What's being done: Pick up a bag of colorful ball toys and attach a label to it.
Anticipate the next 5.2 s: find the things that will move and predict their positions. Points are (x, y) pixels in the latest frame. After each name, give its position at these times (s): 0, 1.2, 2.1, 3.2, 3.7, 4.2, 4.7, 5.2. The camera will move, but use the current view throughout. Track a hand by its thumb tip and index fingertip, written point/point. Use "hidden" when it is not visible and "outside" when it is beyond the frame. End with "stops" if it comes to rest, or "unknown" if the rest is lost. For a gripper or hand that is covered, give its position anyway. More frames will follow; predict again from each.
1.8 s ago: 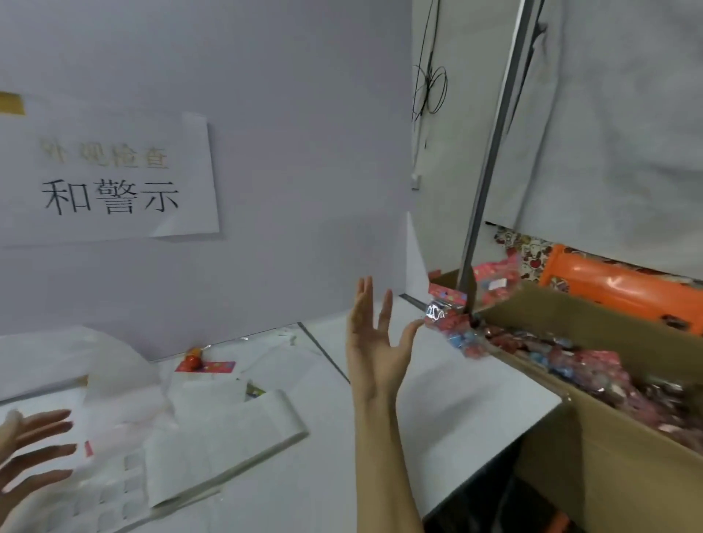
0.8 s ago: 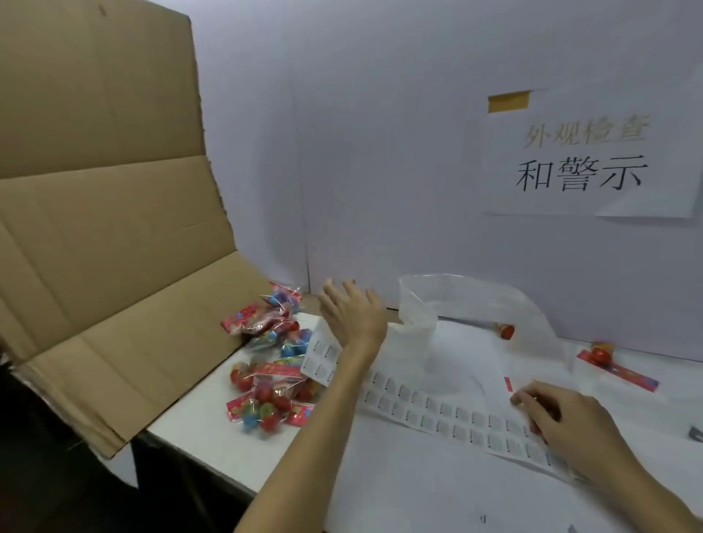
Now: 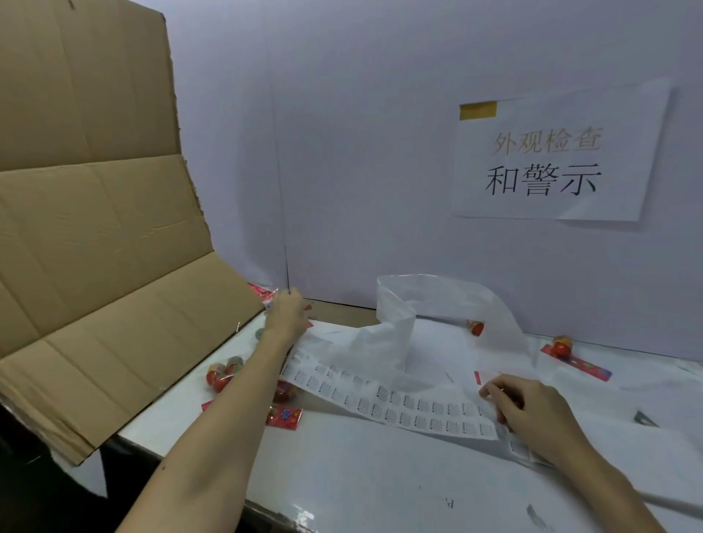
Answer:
bag of red ball toys: (275, 302) (488, 350) (487, 374) (489, 350) (500, 380) (488, 376) (476, 358) (497, 374)
left hand: (303, 309)/(294, 300) (459, 334)/(472, 331) (485, 349)/(481, 345) (467, 347)/(460, 343) (472, 345)/(474, 347) (451, 339)/(459, 346) (435, 318)/(463, 330) (487, 356)/(479, 339)
right hand: (489, 389)/(482, 402) (507, 352)/(500, 345) (520, 350)/(502, 349) (529, 357)/(505, 350) (516, 358)/(509, 357) (501, 371)/(494, 363) (507, 371)/(497, 354) (519, 356)/(519, 338)

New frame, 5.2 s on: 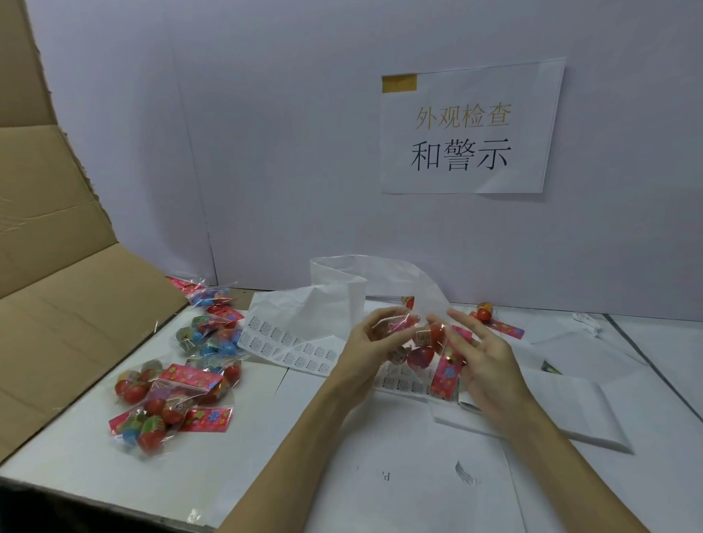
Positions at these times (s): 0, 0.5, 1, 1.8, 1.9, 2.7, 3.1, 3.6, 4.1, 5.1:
bag of red ball toys: (423, 345) (418, 342) (434, 332) (413, 331) (406, 328) (417, 319) (417, 319) (418, 320) (403, 343) (424, 339)
long white strip of labels: (314, 358) (314, 358) (314, 358) (314, 358) (314, 358) (314, 358) (314, 358) (314, 358) (314, 358) (325, 367)
left hand: (417, 329)/(410, 313) (402, 320)/(403, 323) (391, 320)/(397, 319) (412, 322)/(423, 325) (406, 316)/(416, 316) (424, 336)/(413, 313) (412, 334)/(414, 316) (404, 342)/(417, 316) (408, 308)/(422, 332) (428, 363)/(432, 341)
right hand: (446, 326)/(446, 308) (435, 328)/(428, 323) (442, 325)/(436, 322) (442, 326)/(432, 312) (436, 330)/(439, 313) (442, 331)/(455, 323) (442, 334)/(451, 329) (443, 333)/(453, 329) (396, 371)/(400, 342) (449, 359)/(436, 346)

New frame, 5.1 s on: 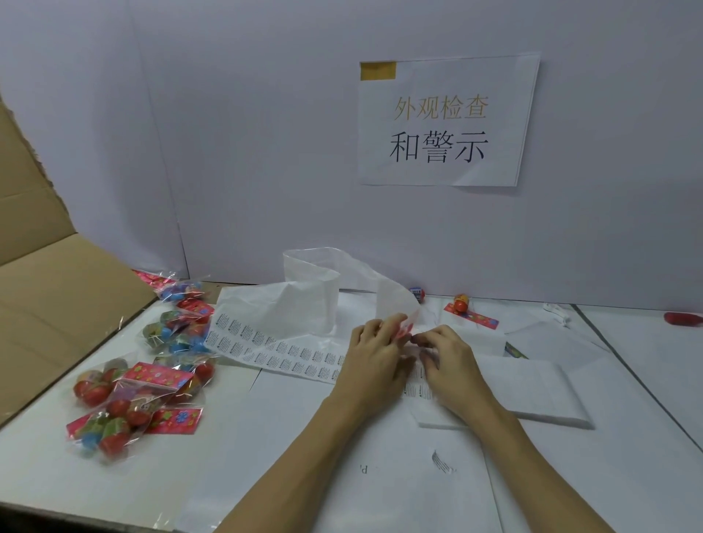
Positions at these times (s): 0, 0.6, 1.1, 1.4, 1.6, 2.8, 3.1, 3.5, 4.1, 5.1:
bag of red ball toys: (402, 331) (386, 326) (384, 326) (382, 325) (382, 325) (379, 325) (363, 301) (372, 309) (381, 314) (386, 314)
small white label: hidden hidden hidden hidden (419, 351) (428, 335) (434, 315) (415, 316) (406, 326) (410, 329)
left hand: (406, 354)/(410, 333) (400, 347)/(397, 349) (396, 345)/(395, 346) (393, 345)/(393, 347) (393, 346)/(393, 348) (395, 345)/(393, 348) (374, 316)/(377, 282) (390, 315)/(377, 292) (394, 333)/(389, 293) (405, 329)/(391, 296)
right hand: (426, 350)/(414, 337) (421, 347)/(410, 339) (418, 356)/(418, 352) (425, 350)/(415, 337) (421, 351)/(422, 334) (435, 335)/(433, 333) (442, 320)/(443, 311) (424, 316)/(424, 310) (415, 324)/(415, 322) (418, 318)/(413, 321)

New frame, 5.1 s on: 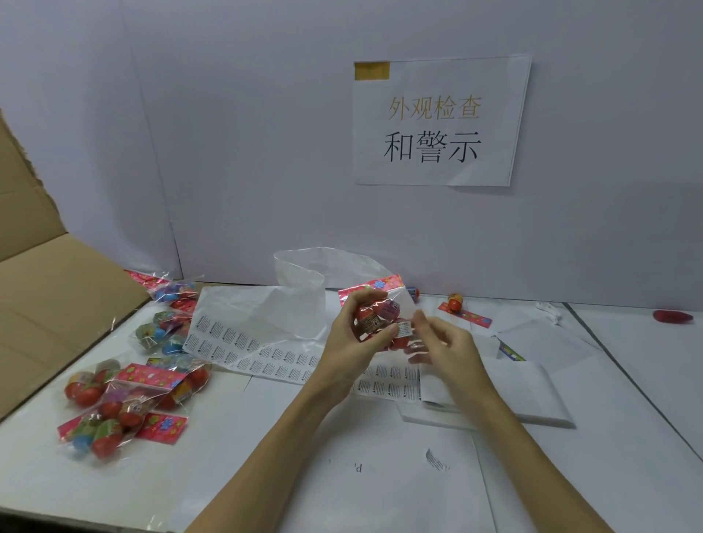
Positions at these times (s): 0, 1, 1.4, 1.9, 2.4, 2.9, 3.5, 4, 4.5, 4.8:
bag of red ball toys: (380, 313) (385, 319) (367, 311) (373, 325) (406, 333) (398, 322) (396, 299) (399, 293) (393, 294) (409, 298)
small white label: (404, 329) (411, 316) hidden hidden hidden hidden hidden hidden hidden (425, 307)
left hand: (399, 328)/(385, 295) (369, 299)/(364, 298) (350, 293)/(361, 302) (364, 298)/(362, 295) (403, 329)/(402, 321) (381, 314)/(383, 315) (394, 305)/(396, 303) (385, 312)/(386, 298) (388, 303)/(387, 293) (395, 312)/(392, 293)
right hand: (412, 317)/(407, 320) (430, 312)/(421, 307) (383, 346)/(382, 304) (410, 319)/(386, 336) (419, 309)/(409, 307) (419, 318)/(437, 305) (410, 316)/(399, 298) (423, 322)/(421, 311) (406, 318)/(401, 306) (422, 317)/(404, 317)

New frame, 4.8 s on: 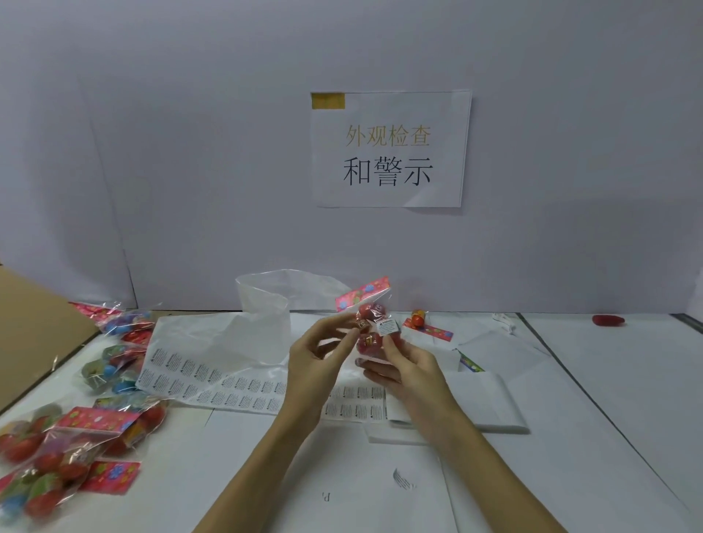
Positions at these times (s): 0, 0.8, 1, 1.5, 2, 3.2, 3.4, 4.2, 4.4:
bag of red ball toys: (371, 319) outside hidden hidden hidden hidden hidden hidden hidden
bag of blue, green and red ball toys: (113, 366) (113, 366) (113, 366) (113, 366) (112, 370) (360, 299) (367, 329) (365, 334) (357, 353)
small red capsule toy: hidden hidden hidden hidden hidden (347, 285) (348, 316) (287, 358) (287, 358)
left hand: (358, 333)/(355, 314) (310, 313)/(336, 322) (318, 318)/(341, 334) (282, 337)/(285, 326) (173, 361)/(148, 350) (367, 327)/(342, 279) (368, 351)/(349, 314) (318, 338)/(306, 314) (320, 322)/(333, 321)
right hand: (385, 336)/(368, 337) (640, 318)/(605, 287) (525, 303)/(501, 287) (380, 364)/(366, 375) (378, 368)/(365, 381) (370, 365)/(352, 360) (403, 327)/(376, 336) (392, 335)/(384, 336) (382, 343)/(375, 340)

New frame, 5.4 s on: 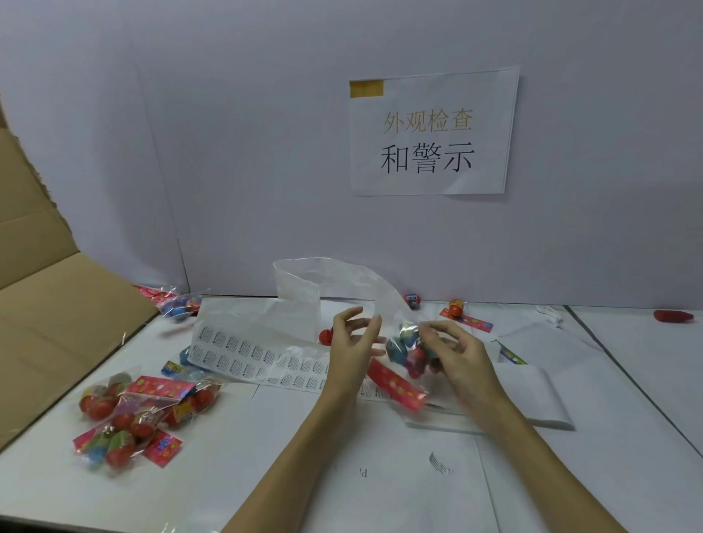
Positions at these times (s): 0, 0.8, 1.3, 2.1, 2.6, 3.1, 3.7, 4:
bag of blue, green and red ball toys: (403, 359) (407, 331) (392, 345) (379, 335) (405, 329) (412, 314) (397, 305) (395, 312)
left hand: (378, 315)/(369, 311) (381, 306)/(391, 308) (379, 314)/(383, 317) (361, 307)/(358, 316) (418, 353)/(411, 334) (405, 346)/(404, 337) (391, 316)/(400, 321) (378, 327)/(401, 329)
right hand: (422, 325)/(417, 324) (421, 326)/(417, 304) (425, 322)/(402, 333) (394, 364)/(390, 350) (395, 365)/(402, 327) (423, 329)/(413, 322) (409, 346)/(404, 320) (411, 342)/(415, 323)

